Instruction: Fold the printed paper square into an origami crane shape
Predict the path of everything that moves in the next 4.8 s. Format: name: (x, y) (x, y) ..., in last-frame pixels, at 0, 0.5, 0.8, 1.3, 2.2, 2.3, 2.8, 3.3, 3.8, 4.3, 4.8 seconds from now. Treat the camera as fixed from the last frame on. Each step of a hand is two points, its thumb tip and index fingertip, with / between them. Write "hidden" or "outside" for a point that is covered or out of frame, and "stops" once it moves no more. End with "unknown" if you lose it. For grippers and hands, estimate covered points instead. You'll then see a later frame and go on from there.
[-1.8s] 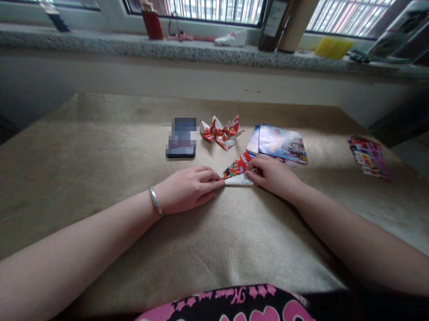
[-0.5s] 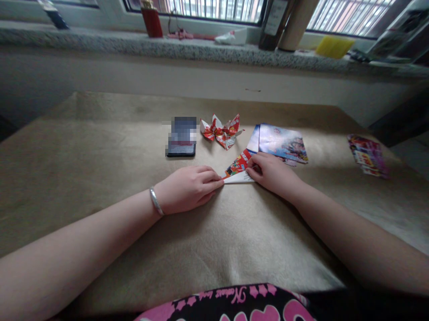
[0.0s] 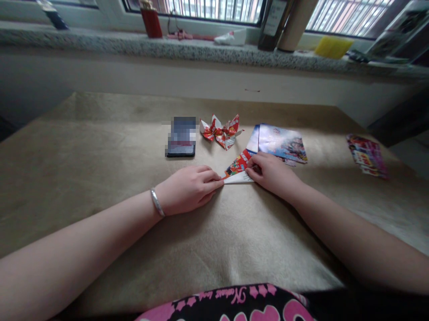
left hand: (214, 190)/(226, 185) (217, 192)/(226, 185) (215, 191)/(225, 186) (212, 190)/(219, 191) (215, 191)/(224, 187) (214, 191)/(222, 188) (209, 189)/(219, 191) (208, 189)/(219, 188) (212, 189)/(219, 188) (213, 190)/(222, 188) (214, 192)/(225, 187)
right hand: (248, 170)/(251, 171) (233, 189)/(225, 188) (234, 187)/(223, 186) (236, 187)/(225, 188) (233, 185)/(223, 187) (233, 186)/(224, 186) (235, 187)/(226, 187) (236, 187)/(226, 187) (232, 188)/(223, 186) (237, 186)/(230, 186) (245, 184)/(240, 187)

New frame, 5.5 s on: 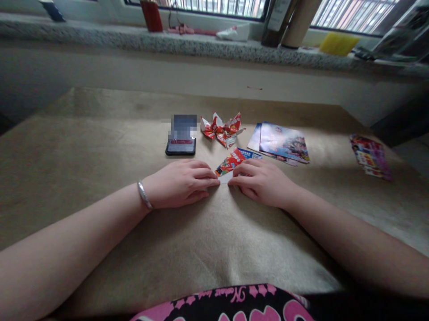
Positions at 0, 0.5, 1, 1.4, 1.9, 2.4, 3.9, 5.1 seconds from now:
printed paper square: (233, 165) (235, 166) (237, 166) (238, 167) (239, 167) (240, 167) (235, 168) (228, 179)
left hand: (208, 193)/(222, 186) (209, 192)/(217, 189) (209, 191)/(217, 190) (209, 192)/(218, 189) (209, 191)/(218, 189) (209, 191)/(216, 190) (211, 190)/(213, 193) (218, 200)/(225, 175)
right hand: (238, 184)/(230, 186) (249, 181)/(237, 186) (256, 180)/(244, 187) (263, 178)/(250, 186) (269, 178)/(254, 186) (273, 177)/(259, 187) (253, 174)/(248, 170) (240, 181)/(235, 166)

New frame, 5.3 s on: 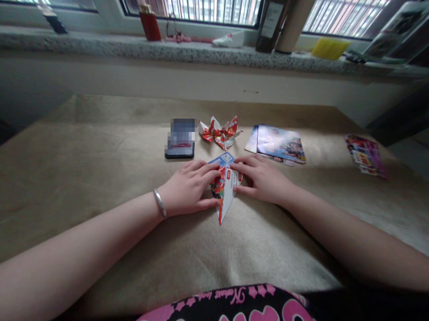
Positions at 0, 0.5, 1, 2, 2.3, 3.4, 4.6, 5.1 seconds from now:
printed paper square: (226, 182) (225, 183) (228, 186) (227, 181) (227, 176) (227, 166) (225, 174) (226, 172)
left hand: (220, 203)/(221, 176) (219, 203)/(223, 168) (218, 200)/(227, 171) (207, 179)/(205, 181) (206, 179)/(204, 180) (202, 172)/(203, 168) (211, 184)/(216, 185) (210, 190)/(209, 188)
right hand: (234, 189)/(230, 167) (239, 178)/(238, 170) (244, 189)/(239, 185) (249, 192)/(240, 189) (252, 185)/(245, 186) (254, 178)/(252, 173) (243, 196)/(243, 191) (245, 191)/(246, 194)

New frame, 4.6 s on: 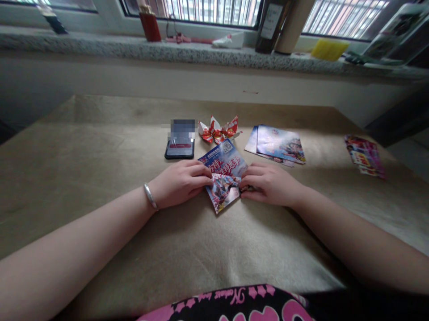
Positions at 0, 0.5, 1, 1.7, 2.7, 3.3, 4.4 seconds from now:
printed paper square: (223, 173) (224, 171) (221, 167) (220, 165) (219, 166) (221, 162) (221, 163)
left hand: (208, 183)/(214, 185) (208, 189)/(207, 188) (215, 195)/(214, 189) (213, 183)/(209, 187) (209, 178)/(202, 180) (210, 184)/(210, 176) (211, 185)/(210, 177)
right hand: (241, 195)/(241, 191) (243, 190)/(244, 193) (241, 184)/(240, 188) (240, 187)/(239, 189) (236, 185)/(230, 185) (241, 180)/(233, 180) (240, 179)/(231, 178)

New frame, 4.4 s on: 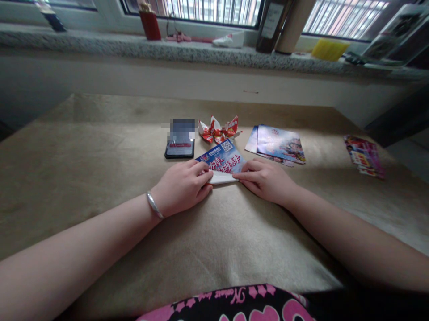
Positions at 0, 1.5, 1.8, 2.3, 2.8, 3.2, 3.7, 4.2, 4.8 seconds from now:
left hand: (212, 186)/(211, 178) (217, 200)/(225, 184) (217, 200)/(225, 184) (215, 201)/(227, 186) stops
right hand: (241, 180)/(232, 179) (241, 181)/(234, 180) (239, 184)/(230, 184) (239, 187)/(230, 188) (244, 184)/(234, 187) (249, 184)/(237, 186) (255, 181)/(245, 186) (261, 180)/(251, 186) (268, 177)/(257, 184)

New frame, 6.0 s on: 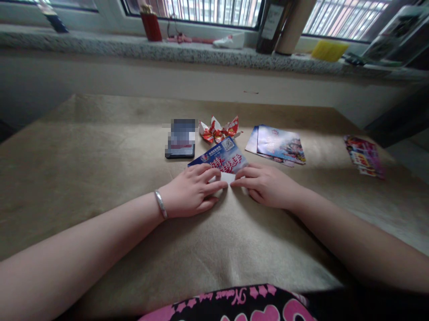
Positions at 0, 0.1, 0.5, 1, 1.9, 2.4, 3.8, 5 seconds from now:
printed paper square: (224, 162) (224, 162) (227, 162) (227, 164) (226, 167) (226, 167) (227, 165) (228, 178)
left hand: (217, 199)/(227, 186) (217, 199)/(228, 187) (220, 197)/(228, 186) (215, 194)/(221, 190) (195, 191)/(209, 196) (193, 190)/(207, 197) (210, 189)/(219, 184) (213, 188)/(215, 169)
right hand: (249, 187)/(232, 188) (247, 188)/(230, 188) (249, 185)/(233, 187) (251, 186)/(235, 189) (254, 187)/(236, 190) (262, 182)/(250, 189) (268, 170)/(261, 178) (244, 193)/(234, 178)

